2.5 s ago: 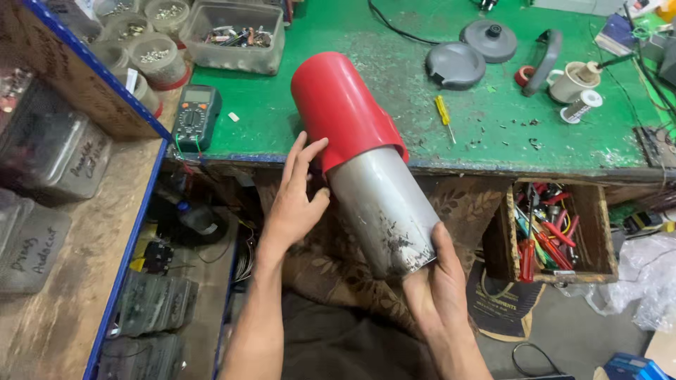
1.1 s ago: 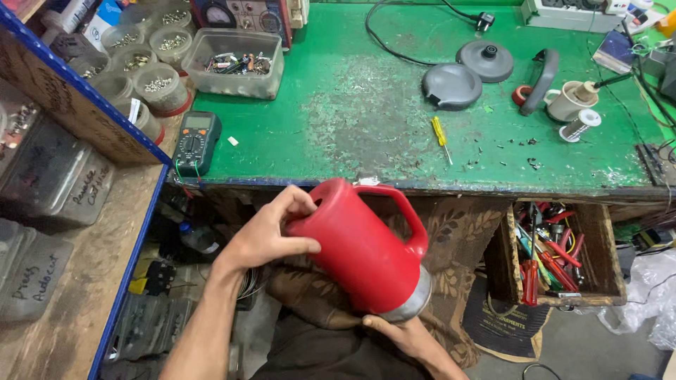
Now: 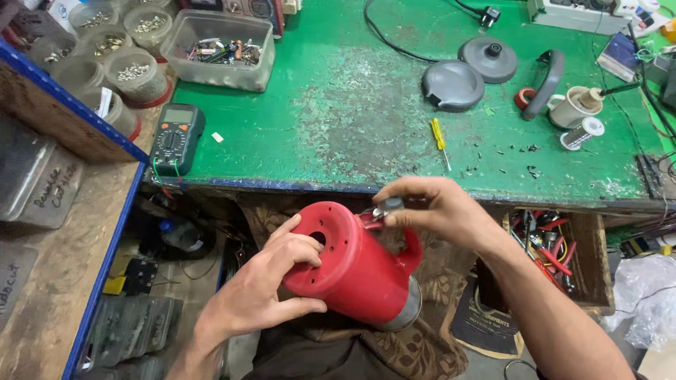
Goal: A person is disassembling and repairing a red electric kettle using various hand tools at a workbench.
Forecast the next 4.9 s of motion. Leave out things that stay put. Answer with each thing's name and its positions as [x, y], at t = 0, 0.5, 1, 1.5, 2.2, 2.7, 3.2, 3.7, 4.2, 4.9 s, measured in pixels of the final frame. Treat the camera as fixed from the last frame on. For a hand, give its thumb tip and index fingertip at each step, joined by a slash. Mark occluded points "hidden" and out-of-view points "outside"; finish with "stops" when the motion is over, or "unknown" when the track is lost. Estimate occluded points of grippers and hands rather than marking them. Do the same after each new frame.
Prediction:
red plastic kettle shell: [351, 266] [349, 265] [362, 264] [353, 261] [339, 277] [340, 276] [337, 275] [335, 279] [378, 284] [436, 291]
steel inner kettle pot: [405, 308] [406, 305] [417, 300] [411, 291] [406, 304] [405, 302] [403, 301] hidden hidden hidden
kettle switch with wires: [387, 207] [444, 193] [396, 222] [391, 221] [375, 253] [365, 252] [375, 250] [380, 267] [458, 272] [516, 300]
left hand: [328, 311]/[318, 266] [323, 312]/[314, 266] [338, 312]/[331, 268] [326, 305]/[319, 266] [305, 328]/[303, 289] [314, 323]/[315, 286] [307, 330]/[303, 287] [328, 332]/[313, 252] [302, 258]/[315, 244] [381, 302]/[387, 268]
right hand: [385, 222]/[376, 205] [449, 199]/[445, 183] [396, 231]/[372, 206] [398, 225]/[391, 213] [385, 257]/[380, 250] [368, 264]/[370, 255] [374, 254]/[377, 246] [373, 268]/[370, 255] [462, 260]/[450, 261] [507, 300]/[500, 287]

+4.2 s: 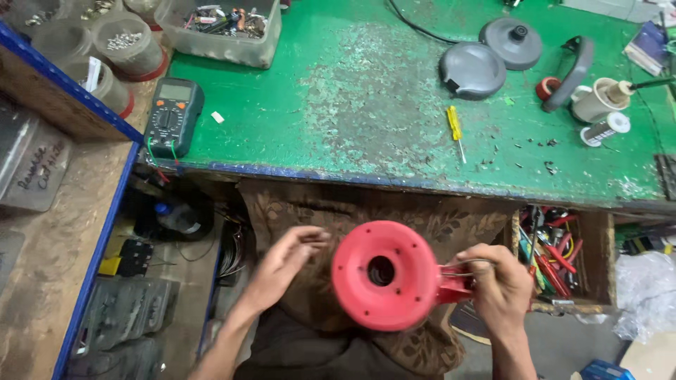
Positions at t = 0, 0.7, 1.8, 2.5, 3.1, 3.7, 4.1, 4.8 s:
red plastic kettle shell: [387, 277] [446, 286] [432, 280] [428, 267] [417, 264] [414, 277] [382, 279] [340, 278]
steel inner kettle pot: hidden hidden hidden hidden hidden [406, 340] [430, 345] [395, 351]
kettle switch with wires: [471, 268] [527, 298] hidden hidden hidden [463, 250] [441, 282] [407, 269]
left hand: [309, 248]/[321, 232] [391, 297]/[396, 260] [392, 319]/[369, 261] [402, 312]/[377, 247] [442, 306]/[433, 247] [395, 316]/[405, 259] [333, 319]/[362, 269] [277, 300]/[303, 255]
right hand: [477, 257]/[463, 256] [518, 298]/[511, 284] [500, 253]/[496, 248] [503, 257]/[494, 245] [476, 250]/[468, 244] [456, 258]/[457, 249] [437, 289]/[441, 286] [388, 274]/[380, 269]

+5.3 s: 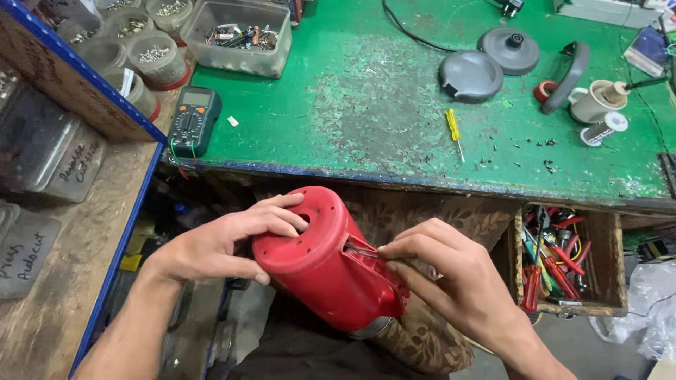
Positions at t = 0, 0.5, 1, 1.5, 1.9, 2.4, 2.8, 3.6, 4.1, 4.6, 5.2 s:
red plastic kettle shell: [327, 262] [351, 254] [373, 254] [381, 266] [406, 266] [408, 265] [411, 252] [422, 246] [418, 250] [412, 271] [394, 255]
steel inner kettle pot: [372, 327] [375, 321] [363, 320] [367, 328] [360, 322] [365, 331] [361, 323] [356, 312] [348, 311] [354, 329] [358, 327]
kettle switch with wires: [380, 256] [401, 244] [423, 238] [431, 251] [475, 241] hidden hidden hidden hidden [421, 200] hidden
left hand: [270, 284]/[296, 243] [317, 277]/[334, 227] [349, 275]/[362, 225] [379, 278]/[392, 225] [362, 298]/[392, 216] [378, 311]/[387, 214] [380, 297]/[386, 201] [384, 290]/[392, 193] [370, 292]/[381, 196] [371, 300]/[395, 220] [364, 249]/[383, 205]
right hand: [393, 266]/[383, 255] [391, 243]/[390, 221] [420, 239]/[418, 216] [431, 255]/[430, 229] [457, 251]/[452, 229] [446, 232]/[438, 217] [454, 215]/[446, 207] [474, 205]/[471, 203] [470, 205]/[462, 209] [422, 198]/[416, 194] [445, 213]/[443, 191]

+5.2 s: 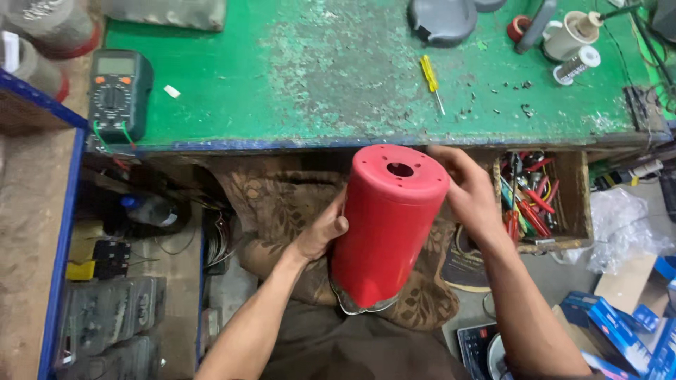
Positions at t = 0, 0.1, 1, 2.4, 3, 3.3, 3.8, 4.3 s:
red plastic kettle shell: [388, 224] [387, 223] [396, 249] [399, 263] [405, 266] [410, 287] [409, 290] [405, 292]
steel inner kettle pot: [359, 304] [358, 304] [353, 323] [348, 333] [336, 334] [317, 334] stops
left hand: [358, 223]/[367, 171] [356, 223]/[367, 170] [377, 246]/[382, 180] [392, 225]/[409, 189] [394, 184]/[439, 183] [403, 200]/[431, 234] [428, 202]/[442, 240] [427, 199]/[434, 236]
right hand: [433, 171]/[429, 148] [447, 177]/[447, 145] [429, 180]/[433, 179] [443, 203]/[442, 194] [463, 202]/[473, 189] [477, 229]/[474, 224] [483, 250]/[492, 246] [484, 247]/[488, 242]

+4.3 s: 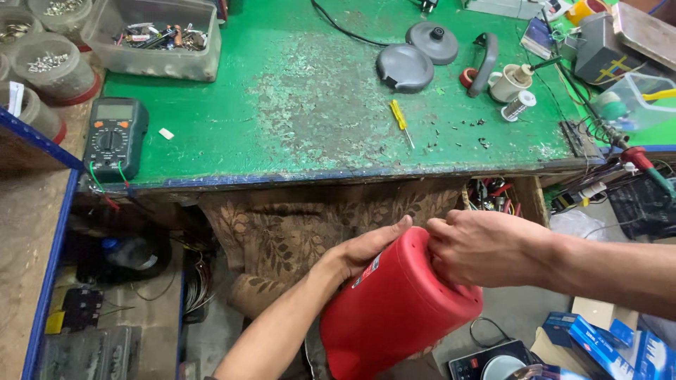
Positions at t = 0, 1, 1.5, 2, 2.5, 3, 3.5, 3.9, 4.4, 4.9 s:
red plastic kettle shell: [399, 306] [399, 294] [384, 281] [376, 267] [376, 279] [383, 280] [390, 275] [391, 276] [400, 273] [396, 279]
steel inner kettle pot: [314, 357] [320, 366] [345, 366] [355, 357] [359, 361] [363, 363] [372, 365] [374, 366] [380, 371] [379, 370]
left hand: [411, 217]/[420, 251] [405, 212]/[422, 241] [380, 197]/[409, 226] [345, 188]/[383, 208] [369, 215]/[387, 200] [378, 211]/[382, 211] [384, 205]/[389, 206] [378, 206]/[387, 201] [386, 199]/[396, 198] [387, 200]/[392, 201]
right hand: [465, 257]/[468, 253] [450, 254]/[460, 248] [491, 254]/[464, 229] [445, 274]/[442, 219] [418, 282]/[415, 229] [411, 291]/[419, 229] [401, 288]/[415, 229] [407, 292]/[420, 231] [422, 292]/[429, 233] [414, 298]/[418, 237]

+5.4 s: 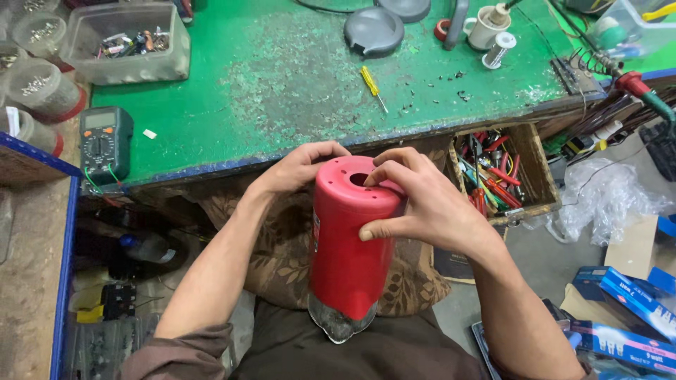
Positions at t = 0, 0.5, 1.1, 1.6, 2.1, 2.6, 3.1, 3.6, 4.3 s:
red plastic kettle shell: [355, 235] [350, 238] [348, 243] [346, 244] [345, 248] [346, 248] [349, 240] [351, 241] [352, 248]
steel inner kettle pot: [340, 324] [338, 326] [329, 322] [324, 321] [329, 326] stops
left hand: [342, 167]/[353, 164] [336, 170]/[345, 165] [335, 166]/[344, 163] [331, 172]/[341, 171] [337, 178]/[330, 168] [327, 163]/[328, 168] [339, 158]/[347, 155] [337, 169]/[343, 174] [344, 172]/[343, 178]
right hand: [361, 241]/[367, 188] [357, 239]/[361, 189] [350, 243]/[359, 189] [349, 245]/[358, 192] [348, 256]/[354, 199] [351, 246]/[363, 167] [352, 244]/[359, 193] [352, 256]/[362, 180] [383, 190]/[378, 192]

